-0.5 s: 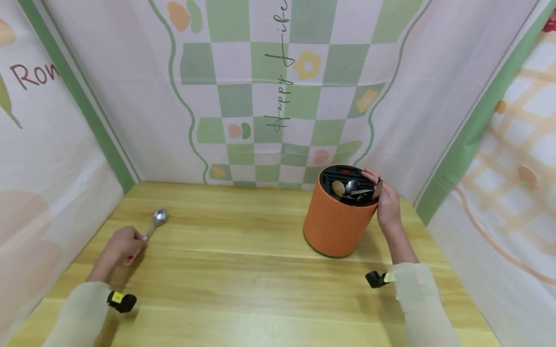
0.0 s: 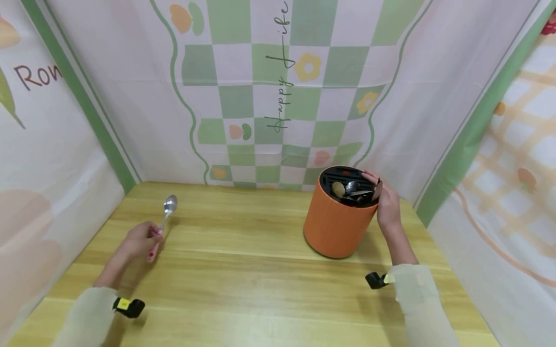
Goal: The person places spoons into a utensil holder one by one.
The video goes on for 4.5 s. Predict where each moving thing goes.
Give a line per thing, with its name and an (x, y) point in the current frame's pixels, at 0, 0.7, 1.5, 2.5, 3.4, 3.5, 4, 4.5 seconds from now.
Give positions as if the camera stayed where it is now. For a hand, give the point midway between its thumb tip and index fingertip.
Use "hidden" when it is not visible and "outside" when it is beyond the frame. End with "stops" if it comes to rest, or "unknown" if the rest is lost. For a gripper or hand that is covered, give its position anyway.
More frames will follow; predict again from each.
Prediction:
metal spoon with pink handle: (162, 227) (195, 220) (224, 220) (260, 209) (293, 177) (297, 173) (318, 154) (337, 146)
left hand: (174, 237) (206, 230) (235, 230) (272, 220) (304, 189) (309, 186) (331, 167) (350, 159)

